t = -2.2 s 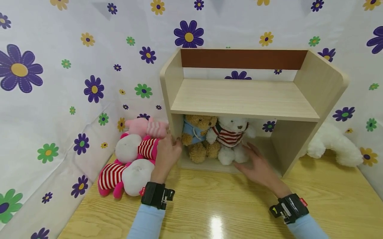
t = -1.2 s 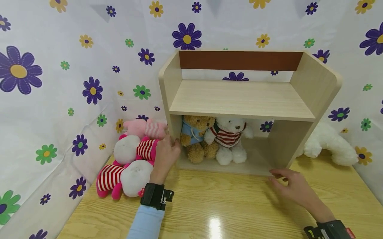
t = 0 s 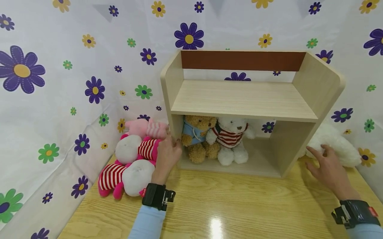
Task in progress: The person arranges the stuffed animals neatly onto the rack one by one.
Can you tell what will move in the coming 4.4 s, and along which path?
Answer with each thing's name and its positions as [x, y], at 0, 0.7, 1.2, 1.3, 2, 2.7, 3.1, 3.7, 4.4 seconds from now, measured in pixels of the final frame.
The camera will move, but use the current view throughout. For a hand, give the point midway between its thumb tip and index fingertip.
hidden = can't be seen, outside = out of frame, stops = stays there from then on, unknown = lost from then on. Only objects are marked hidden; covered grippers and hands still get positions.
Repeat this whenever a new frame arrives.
plain white teddy bear: [333, 140] [330, 145] [327, 162] [326, 162] [329, 166] [332, 168] [329, 167] [332, 168] [337, 171]
right hand: [295, 155] [307, 154] [306, 150] [307, 152] [306, 166] [309, 163] [305, 165] [316, 167] [328, 165]

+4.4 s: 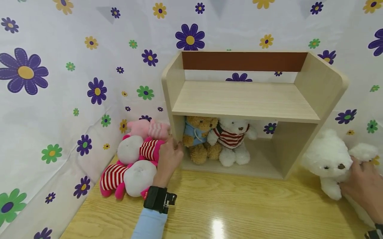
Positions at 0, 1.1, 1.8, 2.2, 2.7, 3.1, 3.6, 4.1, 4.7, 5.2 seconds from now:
plain white teddy bear: [340, 173] [313, 187] [274, 163] [268, 157] [262, 146] [262, 146] [263, 142] stops
right hand: [331, 166] [292, 184] [263, 159] [258, 153] [255, 143] [253, 140] [257, 132] [255, 133] [255, 140] [254, 157]

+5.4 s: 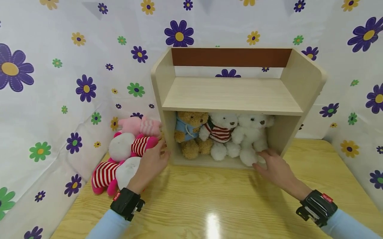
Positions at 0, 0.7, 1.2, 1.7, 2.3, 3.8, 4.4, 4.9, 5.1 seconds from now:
pink striped panda with yellow glasses: [120, 175] [120, 174] [121, 174] [121, 175] [132, 181] [140, 168] [140, 169] [145, 169] [145, 169]
left hand: [165, 144] [142, 170] [141, 174] [141, 175] [150, 179] [134, 165] [134, 167] [139, 171] [139, 171]
right hand: [245, 156] [258, 181] [261, 184] [261, 186] [260, 186] [260, 188] [260, 189] [275, 164] [280, 151]

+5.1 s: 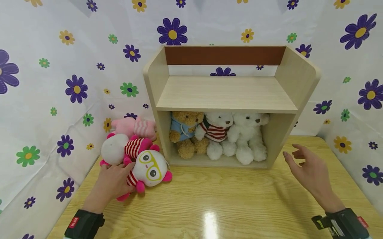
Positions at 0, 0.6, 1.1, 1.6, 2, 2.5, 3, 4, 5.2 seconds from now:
pink striped panda with yellow glasses: [140, 171] [140, 171] [140, 171] [144, 173] [152, 178] [166, 186] [196, 169] [203, 93] [203, 53]
left hand: [134, 173] [133, 172] [133, 173] [135, 173] [144, 182] [155, 188] [179, 174] [189, 112] [187, 76]
right hand: [275, 149] [268, 135] [270, 135] [270, 138] stops

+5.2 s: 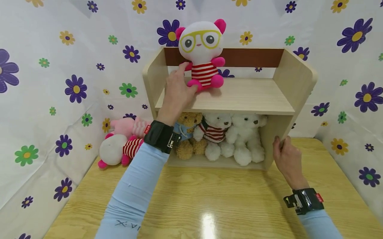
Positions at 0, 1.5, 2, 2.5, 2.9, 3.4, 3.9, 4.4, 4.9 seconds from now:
pink striped panda with yellow glasses: [202, 54] [268, 57] stops
left hand: [186, 77] [239, 85] [242, 94] [244, 96] [258, 108] [262, 132] [251, 151] [229, 164] [212, 163]

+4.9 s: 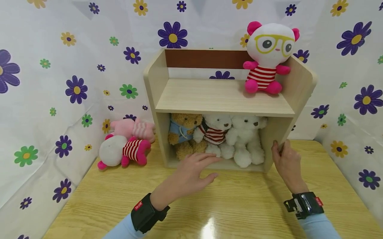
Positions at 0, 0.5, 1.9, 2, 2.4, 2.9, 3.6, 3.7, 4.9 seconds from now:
smaller pink striped panda with glasses: [122, 151] [122, 151] [122, 151] [122, 151] [122, 150] [122, 149] [121, 153] [123, 152] [133, 151]
left hand: [213, 164] [194, 161] [147, 151] [145, 150] [140, 146] [143, 144] [140, 151] [140, 149] [116, 149]

